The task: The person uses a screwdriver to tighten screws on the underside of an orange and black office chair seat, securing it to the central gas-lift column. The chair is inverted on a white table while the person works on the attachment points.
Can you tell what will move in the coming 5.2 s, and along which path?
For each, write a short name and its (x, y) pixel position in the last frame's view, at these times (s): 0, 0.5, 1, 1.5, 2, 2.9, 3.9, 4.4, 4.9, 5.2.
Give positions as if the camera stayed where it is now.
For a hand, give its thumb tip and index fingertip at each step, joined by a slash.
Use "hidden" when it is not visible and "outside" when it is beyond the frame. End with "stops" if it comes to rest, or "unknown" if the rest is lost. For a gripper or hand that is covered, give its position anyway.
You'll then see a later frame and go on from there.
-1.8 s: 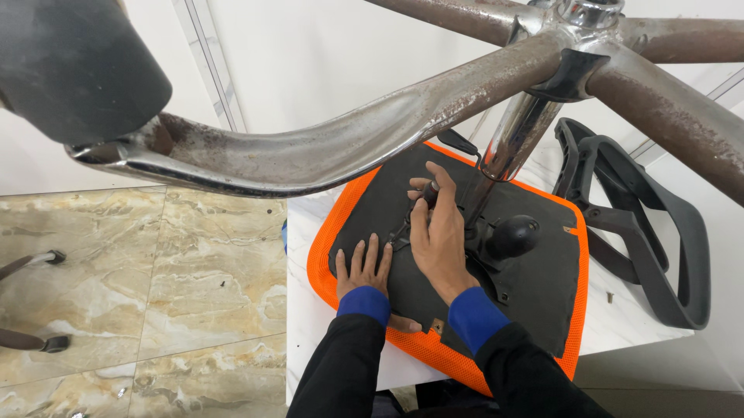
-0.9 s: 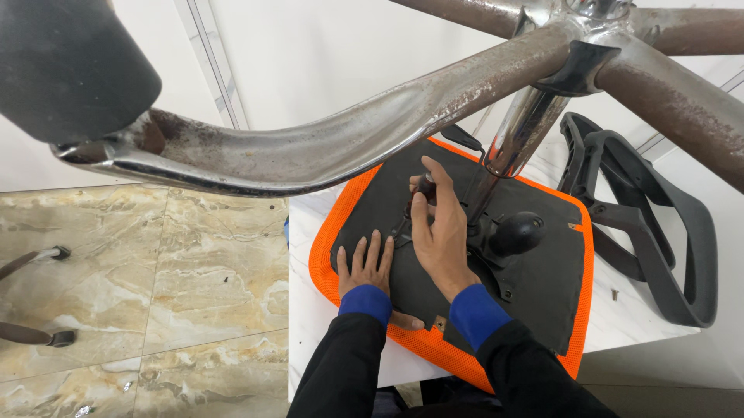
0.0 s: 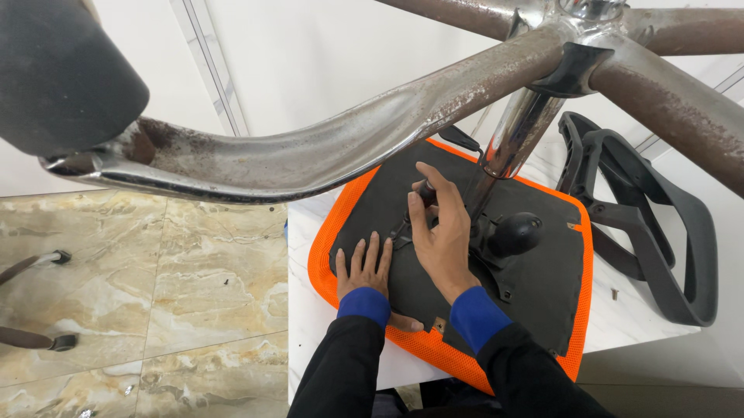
left hand: (417, 343)/(388, 238) (416, 343)/(387, 239) (422, 334)/(385, 247) (427, 315)/(384, 248) stops
right hand: (414, 195)/(421, 167) (416, 197)/(423, 167) (420, 197)/(427, 164) (418, 195)/(428, 164) (417, 199)/(423, 167) (445, 182)/(412, 180) (457, 179)/(420, 184) (465, 184)/(422, 190) (455, 190)/(427, 189) (465, 180)/(423, 192)

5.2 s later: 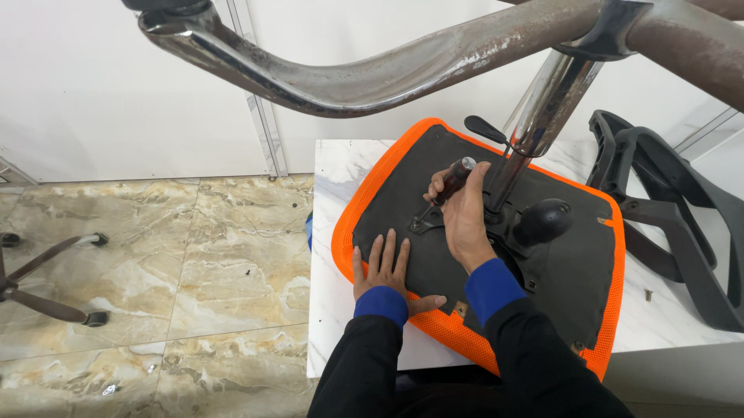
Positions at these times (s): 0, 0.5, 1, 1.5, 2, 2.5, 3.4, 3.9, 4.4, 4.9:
screwdriver with dark red handle: (448, 188) (444, 186) (439, 182) (437, 175) (434, 178) (433, 184) (443, 182) (444, 185) (448, 185) (450, 184)
left hand: (448, 307)/(405, 240) (447, 307)/(404, 240) (446, 308)/(403, 243) (442, 329)/(404, 251) (445, 331)/(404, 248) (438, 338)/(404, 248) (440, 329)/(406, 248) stops
right hand: (491, 164)/(447, 178) (484, 158)/(443, 174) (474, 153)/(440, 167) (471, 144)/(441, 159) (465, 148)/(438, 161) (470, 156)/(431, 171) (480, 155)/(440, 171) (476, 163)/(445, 171) (491, 162)/(445, 172) (492, 163)/(447, 171)

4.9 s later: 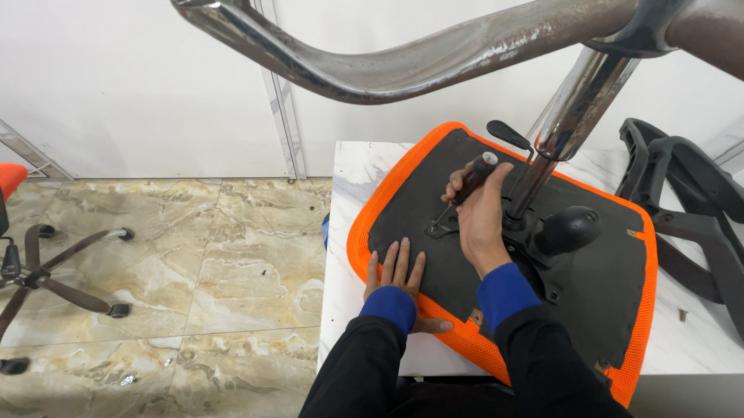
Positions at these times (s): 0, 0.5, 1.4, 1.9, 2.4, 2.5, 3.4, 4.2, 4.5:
left hand: (451, 339)/(420, 252) (452, 338)/(417, 252) (451, 337)/(419, 253) (449, 339)/(418, 252) (450, 336)/(419, 251) (451, 335)/(418, 251) (450, 337)/(417, 252) (453, 332)/(418, 254) (451, 304)/(416, 245)
right hand: (512, 165)/(465, 173) (496, 164)/(461, 172) (505, 163)/(455, 177) stops

